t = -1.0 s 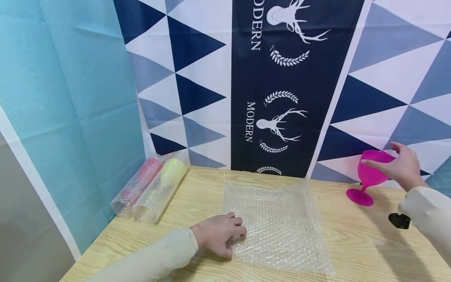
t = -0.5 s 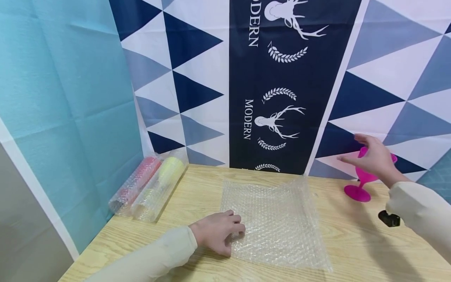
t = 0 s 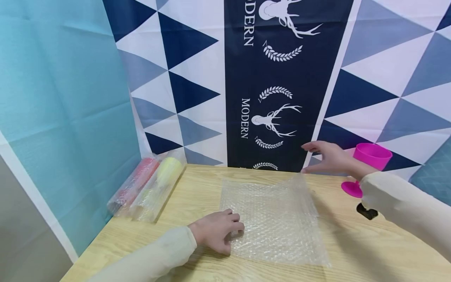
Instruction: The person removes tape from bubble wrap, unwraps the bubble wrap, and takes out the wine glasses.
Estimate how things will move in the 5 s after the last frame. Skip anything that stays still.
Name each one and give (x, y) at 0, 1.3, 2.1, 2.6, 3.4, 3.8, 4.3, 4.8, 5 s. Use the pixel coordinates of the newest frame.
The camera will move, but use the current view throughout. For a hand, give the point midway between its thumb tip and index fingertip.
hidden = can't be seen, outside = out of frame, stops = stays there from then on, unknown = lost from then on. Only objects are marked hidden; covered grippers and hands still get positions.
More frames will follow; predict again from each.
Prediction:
left hand: (241, 241) (242, 240) (242, 240) (243, 239) (245, 237) (244, 231) (219, 203) (188, 185) (178, 180)
right hand: (309, 159) (304, 232) (311, 241) (309, 243) stops

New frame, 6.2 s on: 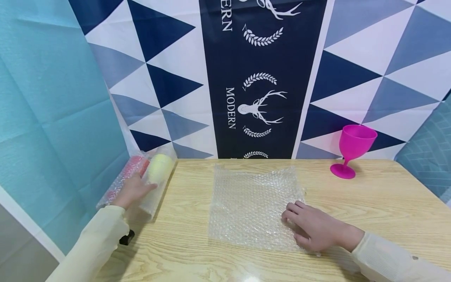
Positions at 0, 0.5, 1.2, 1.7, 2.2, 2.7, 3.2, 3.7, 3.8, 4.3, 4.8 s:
yellow plastic wine glass: (156, 172) (162, 175) (171, 179) (170, 179) (173, 178) (176, 178) (180, 182) (188, 178) (191, 175) (214, 164) (243, 167)
clear bubble wrap sheet: (155, 183) (161, 183) (169, 190) (168, 191) (171, 190) (174, 190) (178, 195) (185, 191) (188, 188) (213, 179) (244, 183)
left hand: (158, 174) (163, 178) (171, 189) (164, 187) (174, 192) (177, 192) (180, 195) (191, 189) (194, 187) (218, 179) (249, 182)

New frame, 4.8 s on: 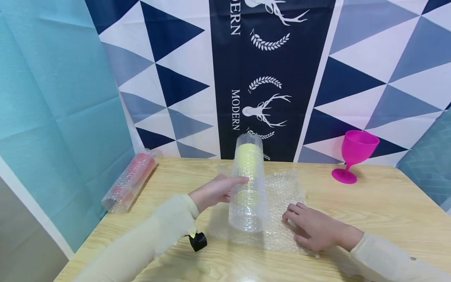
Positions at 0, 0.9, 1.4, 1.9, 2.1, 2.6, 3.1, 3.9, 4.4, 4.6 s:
yellow plastic wine glass: (248, 168) (260, 184) stops
clear bubble wrap sheet: (248, 183) (261, 200) stops
left hand: (251, 183) (261, 197) (263, 199) stops
right hand: (296, 229) (295, 229) (295, 229) (295, 229) (295, 229) (297, 226) (289, 193) (274, 172) (267, 168) (268, 169)

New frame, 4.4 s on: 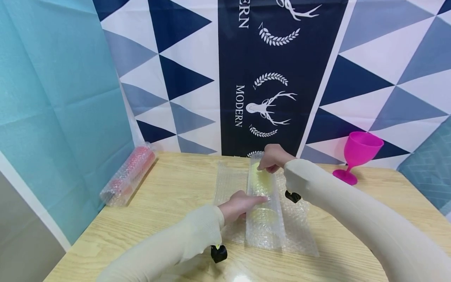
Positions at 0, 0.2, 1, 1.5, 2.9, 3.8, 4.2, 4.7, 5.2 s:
right hand: (270, 167) (272, 168) (273, 169) (278, 167) (288, 166) (310, 176) (310, 177) (303, 177) (292, 210)

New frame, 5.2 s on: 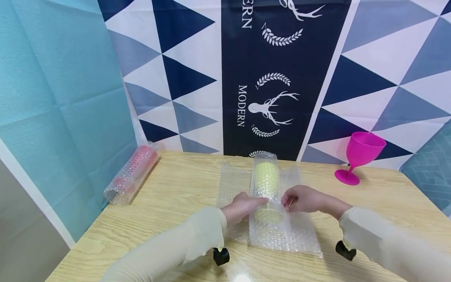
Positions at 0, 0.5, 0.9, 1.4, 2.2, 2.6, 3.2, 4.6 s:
clear bubble wrap sheet: (273, 201) (272, 201) (273, 201) (274, 202) (274, 203) (274, 203) (275, 207) (262, 205)
left hand: (266, 200) (265, 199) (264, 199) (266, 201) (265, 201) (270, 189) (284, 200) (240, 206)
right hand: (294, 210) (292, 222) (292, 227) (295, 228) (306, 235) stops

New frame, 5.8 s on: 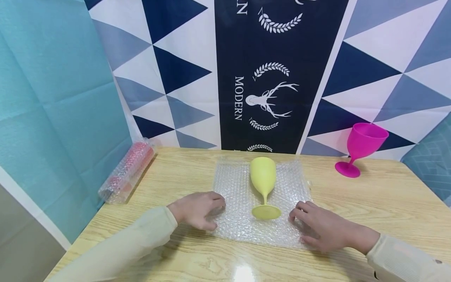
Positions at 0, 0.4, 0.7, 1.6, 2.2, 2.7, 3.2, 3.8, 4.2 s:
right hand: (303, 231) (303, 230) (302, 230) (305, 223) (302, 190) (292, 171) (287, 168) (282, 170) (278, 167)

